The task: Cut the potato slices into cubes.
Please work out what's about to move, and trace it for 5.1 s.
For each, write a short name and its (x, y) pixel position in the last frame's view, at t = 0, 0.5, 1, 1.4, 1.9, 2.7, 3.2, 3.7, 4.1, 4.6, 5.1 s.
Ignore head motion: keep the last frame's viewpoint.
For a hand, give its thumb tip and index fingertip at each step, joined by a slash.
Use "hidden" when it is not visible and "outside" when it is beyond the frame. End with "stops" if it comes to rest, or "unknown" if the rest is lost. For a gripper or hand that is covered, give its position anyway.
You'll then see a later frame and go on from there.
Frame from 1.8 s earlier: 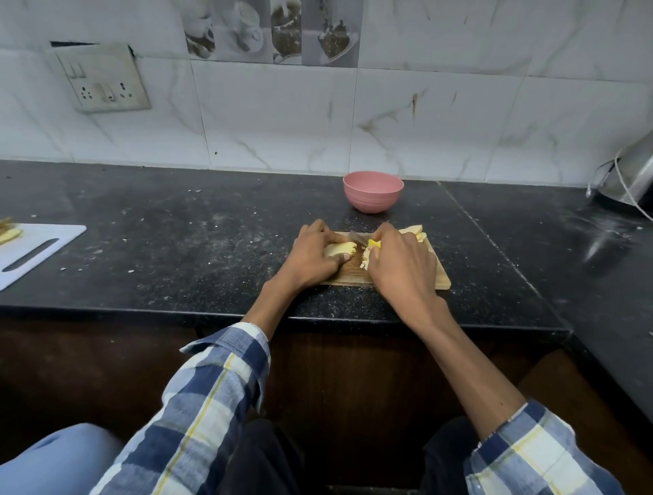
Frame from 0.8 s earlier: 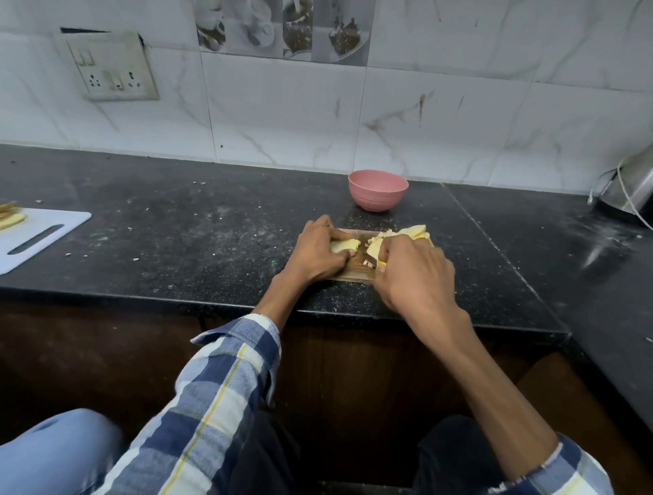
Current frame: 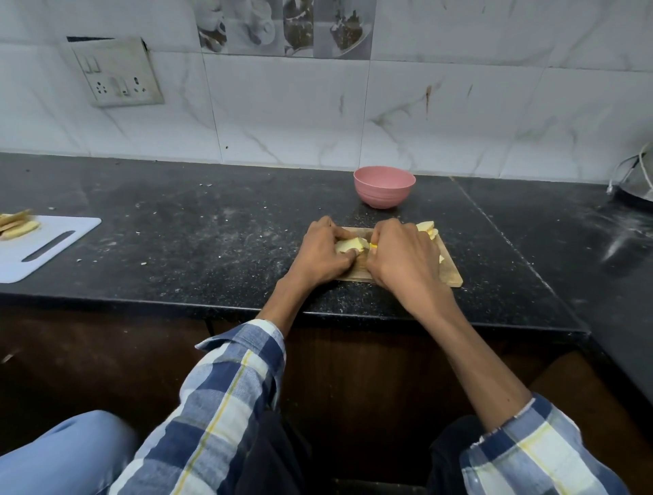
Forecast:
small knife with yellow handle: (371, 246) (381, 243) (371, 252) (377, 242) (368, 245) (362, 241) (378, 261) (358, 239) (367, 256) (365, 243) (359, 250)
left hand: (353, 250)/(354, 236) (354, 250)/(352, 237) (351, 252)/(352, 247) (352, 254)/(350, 235) (348, 254)/(347, 228) (346, 254)/(344, 228) (346, 253)/(344, 231) (347, 253)/(343, 231) (342, 254)/(342, 233) stops
right hand: (373, 251)/(377, 237) (385, 244)/(386, 236) (372, 257)/(378, 240) (381, 244)/(383, 235) (371, 250)/(376, 235) (365, 246)/(369, 233) (384, 261)/(385, 250) (365, 245)/(367, 233) (373, 259)/(372, 247) (370, 247)/(371, 239) (363, 255)/(367, 240)

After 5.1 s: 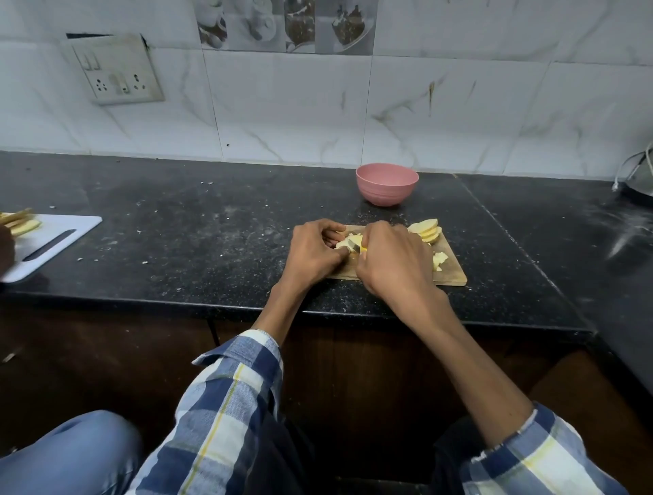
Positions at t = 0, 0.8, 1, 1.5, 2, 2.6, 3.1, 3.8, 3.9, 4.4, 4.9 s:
small knife with yellow handle: (362, 249) (361, 246) (360, 244) (374, 248) (355, 249) (361, 250) (356, 259) (439, 195) (449, 190) (437, 205) (428, 208)
large peeled potato slice: (349, 243) (347, 244) (346, 244) (355, 243) (349, 242) (351, 243) (354, 242) (356, 243) (356, 243) (368, 243) (385, 242)
left hand: (341, 252)/(344, 232) (343, 253)/(346, 235) (344, 253)/(346, 237) (342, 250)/(341, 235) (334, 251)/(340, 238) (337, 251)/(337, 234) (339, 248)/(340, 236) (346, 225)/(350, 210) (357, 215)/(360, 203) (383, 213)/(385, 216) (397, 211)/(406, 217)
right hand: (366, 254)/(370, 238) (366, 247)/(368, 236) (362, 248)/(367, 233) (378, 247)/(380, 238) (359, 253)/(361, 242) (367, 252)/(369, 242) (361, 264)/(362, 251) (445, 199)/(444, 198) (455, 196)/(450, 198) (442, 213)/(439, 215) (433, 214)/(433, 218)

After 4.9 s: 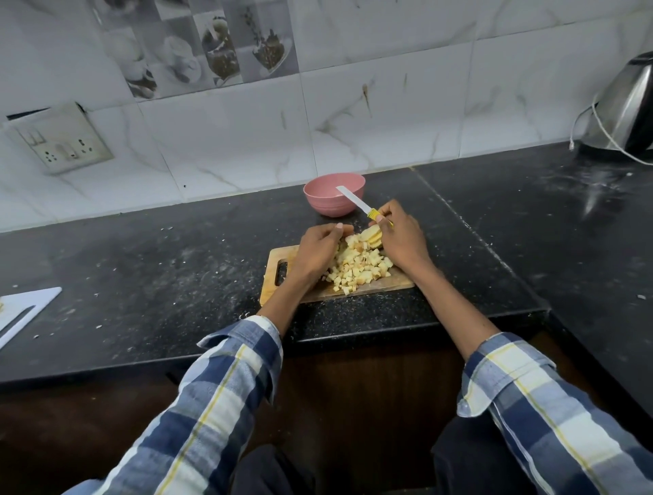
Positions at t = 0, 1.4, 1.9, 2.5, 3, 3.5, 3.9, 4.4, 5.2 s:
small knife with yellow handle: (371, 212) (383, 206) (388, 204) (350, 203) (344, 224) (344, 227) (348, 226) (333, 262) (310, 301)
small round potato slice: (370, 233) (379, 229) (355, 212) (284, 244) (301, 266) (303, 267) (308, 263) (294, 266) (288, 266)
left hand: (339, 223)/(352, 226) (381, 230)/(374, 227) (366, 202)/(364, 204) (286, 250)/(284, 234) (274, 276)/(284, 268) (292, 270)/(294, 266) (319, 268)/(317, 250) (302, 266)/(302, 251) (294, 265)/(297, 256)
right hand: (379, 218)/(378, 222) (391, 212)/(389, 216) (397, 211)/(393, 211) (358, 208)/(357, 210) (353, 228)/(353, 230) (352, 232)/(353, 234) (356, 232)/(356, 234) (340, 270)/(341, 261) (309, 302)/(317, 300)

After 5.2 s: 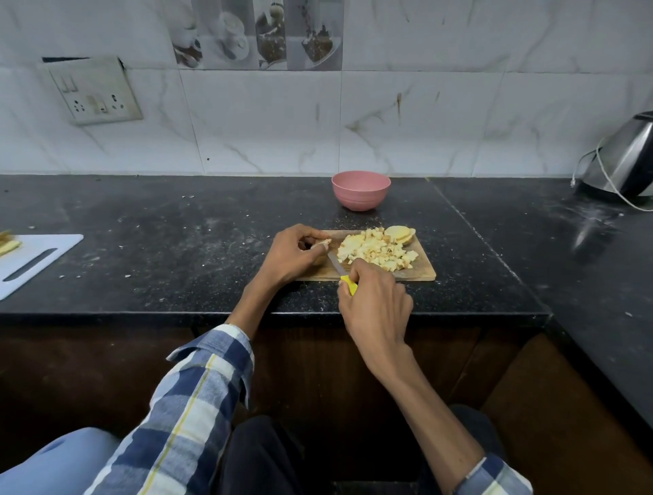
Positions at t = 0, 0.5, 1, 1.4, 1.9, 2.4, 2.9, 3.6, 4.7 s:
small knife with yellow handle: (345, 278) (347, 275) (344, 276) (359, 274) (368, 266) (361, 248) (356, 250) (347, 244) (340, 244)
left hand: (324, 246)/(327, 238) (332, 255)/(338, 244) (356, 210)/(362, 221) (366, 208)/(377, 231) (358, 199)/(368, 220) (317, 233)/(324, 223) (328, 254)/(323, 242) (332, 259)/(325, 246) (326, 258)/(323, 250)
right hand: (343, 278)/(351, 278) (343, 276)/(351, 272) (345, 278)/(344, 271) (364, 277)/(360, 273) (366, 271)/(370, 261) (361, 251)/(363, 243) (361, 251)/(363, 252) (350, 246)/(350, 236) (338, 246)/(343, 236)

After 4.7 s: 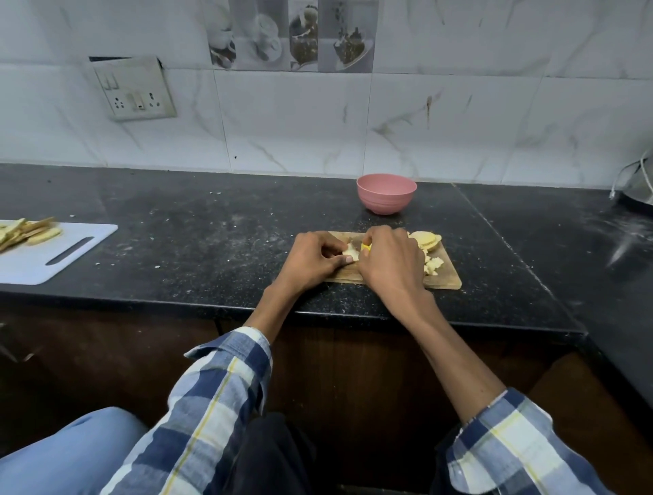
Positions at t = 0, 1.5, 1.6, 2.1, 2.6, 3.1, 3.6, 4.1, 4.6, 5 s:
small knife with yellow handle: (364, 247) (370, 262) (366, 252) (359, 255) (390, 254) (395, 261) (399, 254) (395, 257) (390, 256) (376, 233)
left hand: (349, 260)/(346, 252) (346, 259)/(343, 251) (345, 258)/(341, 251) (344, 259)/(342, 255) (347, 262)/(360, 247) (353, 260)/(355, 253) (345, 259)/(362, 251) (354, 257)/(360, 257) (356, 257)/(360, 253) (355, 260)/(366, 251)
right hand: (362, 249)/(368, 239) (378, 267)/(375, 253) (369, 253)/(369, 244) (364, 260)/(365, 245) (398, 254)/(395, 244) (401, 261)/(401, 251) (404, 254)/(404, 244) (398, 258)/(401, 247) (392, 259)/(395, 247) (379, 248)/(385, 239)

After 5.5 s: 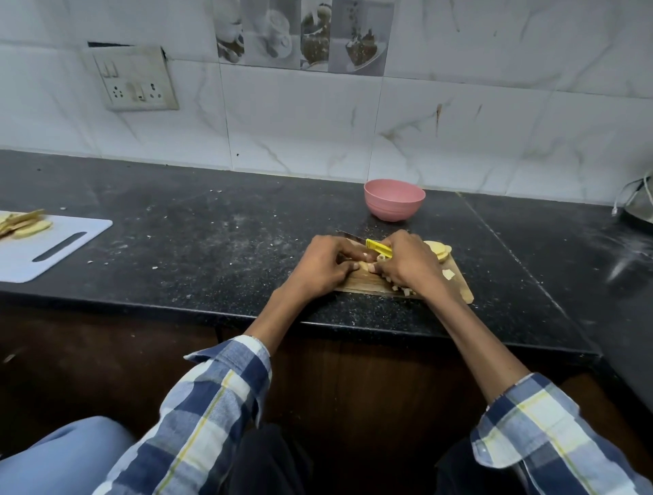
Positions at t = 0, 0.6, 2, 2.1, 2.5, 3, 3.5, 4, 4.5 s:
small knife with yellow handle: (370, 244) (371, 244) (392, 272) (389, 271) (398, 274) (383, 270) (389, 266) (380, 283) (379, 270)
left hand: (356, 266)/(368, 256) (360, 265)/(367, 255) (367, 265)/(372, 257) (366, 264)/(371, 257) (368, 265)/(371, 257) (359, 267)/(369, 261) (362, 267)/(365, 260) (358, 264)/(364, 262) (354, 268)/(361, 267)
right hand: (370, 267)/(376, 262) (375, 260)/(377, 248) (394, 277)/(395, 264) (391, 276)/(390, 260) (404, 282)/(403, 264) (383, 279)/(388, 261) (387, 272)/(392, 256) (380, 290)/(384, 270) (379, 275)/(384, 254)

